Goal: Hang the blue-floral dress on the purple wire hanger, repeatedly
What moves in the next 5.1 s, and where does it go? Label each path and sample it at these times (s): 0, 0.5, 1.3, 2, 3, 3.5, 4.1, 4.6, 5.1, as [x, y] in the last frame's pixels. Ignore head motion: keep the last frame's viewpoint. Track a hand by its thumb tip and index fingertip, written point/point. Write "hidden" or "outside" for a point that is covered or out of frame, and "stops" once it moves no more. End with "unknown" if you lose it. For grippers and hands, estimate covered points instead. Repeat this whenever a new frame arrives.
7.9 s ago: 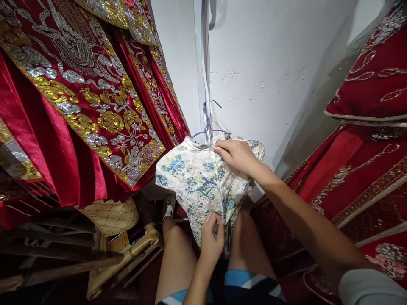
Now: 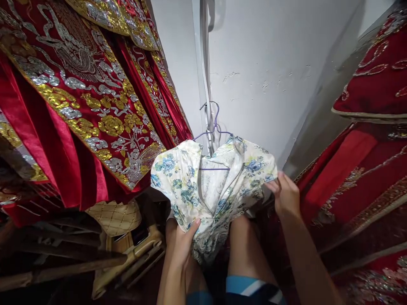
white dress with blue floral print: [211, 191] [207, 190] [208, 182] [218, 182] [214, 184] [222, 179] [224, 192] [221, 233] [232, 241]
left hand: [197, 217]/[192, 206] [206, 219]/[199, 205] [220, 223]/[224, 219] [216, 222]/[219, 223] [207, 201]/[210, 196] [184, 137]/[188, 141] [186, 202]/[188, 195] [220, 212]/[226, 219] [221, 232]/[217, 243]
right hand: [277, 174]/[272, 175] [215, 215]/[218, 229] [223, 219]/[228, 237] [214, 214]/[214, 228] [219, 152]/[215, 162] [217, 165]/[219, 177] [234, 211]/[236, 228] [233, 209]/[217, 219] [231, 229]/[229, 225]

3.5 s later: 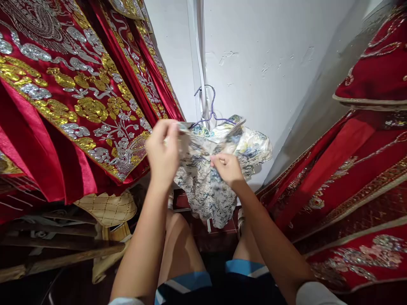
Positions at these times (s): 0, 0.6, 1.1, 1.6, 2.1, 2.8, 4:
white dress with blue floral print: [218, 169] [220, 182] [216, 222] [226, 228] [199, 194] [201, 181] [232, 174]
left hand: [176, 125]/[181, 130] [181, 193]/[182, 186] [215, 202]/[221, 209] [216, 220]/[213, 231] [162, 175]/[163, 175] [160, 158]/[161, 147] [176, 126]/[174, 135]
right hand: [212, 156]/[214, 167] [228, 200]/[231, 216] [228, 198]/[212, 209] [226, 218]/[224, 214] [227, 148]/[220, 140] [231, 159]/[233, 160] unknown

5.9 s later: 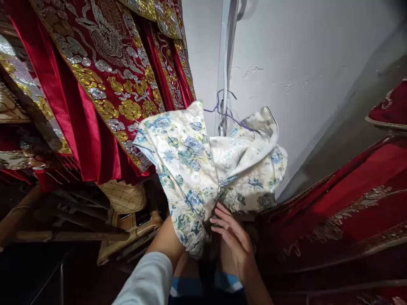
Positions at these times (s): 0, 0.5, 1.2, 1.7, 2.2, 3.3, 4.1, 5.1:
white dress with blue floral print: [207, 174] [218, 189] [213, 182] [208, 179] [214, 183] [225, 182] [221, 177] [225, 182]
right hand: [224, 228]/[217, 210] [225, 223]/[219, 219] [225, 206]/[231, 215] [220, 213]/[224, 225] [233, 215]/[234, 222] [234, 143]/[237, 150] [227, 158]/[228, 160] [230, 203]/[235, 212]

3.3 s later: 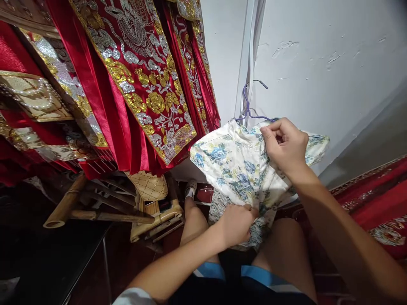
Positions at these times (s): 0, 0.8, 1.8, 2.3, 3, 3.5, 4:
white dress with blue floral print: [249, 174] [247, 169] [247, 174] [249, 214] [243, 208] [227, 193] [233, 180]
left hand: [246, 224]/[253, 223] [253, 127]/[252, 134] [205, 173]/[207, 172] [282, 204]/[281, 213] [252, 179]/[254, 161] [200, 193]/[191, 192] [201, 157]/[203, 154]
right hand: [262, 132]/[266, 139] [253, 149]/[254, 151] [255, 195]/[260, 205] unknown

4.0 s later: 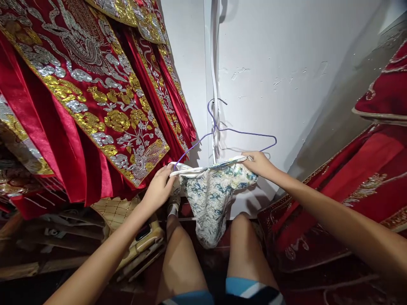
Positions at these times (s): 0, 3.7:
right hand: [240, 160]/[242, 166] [247, 214]/[239, 209]

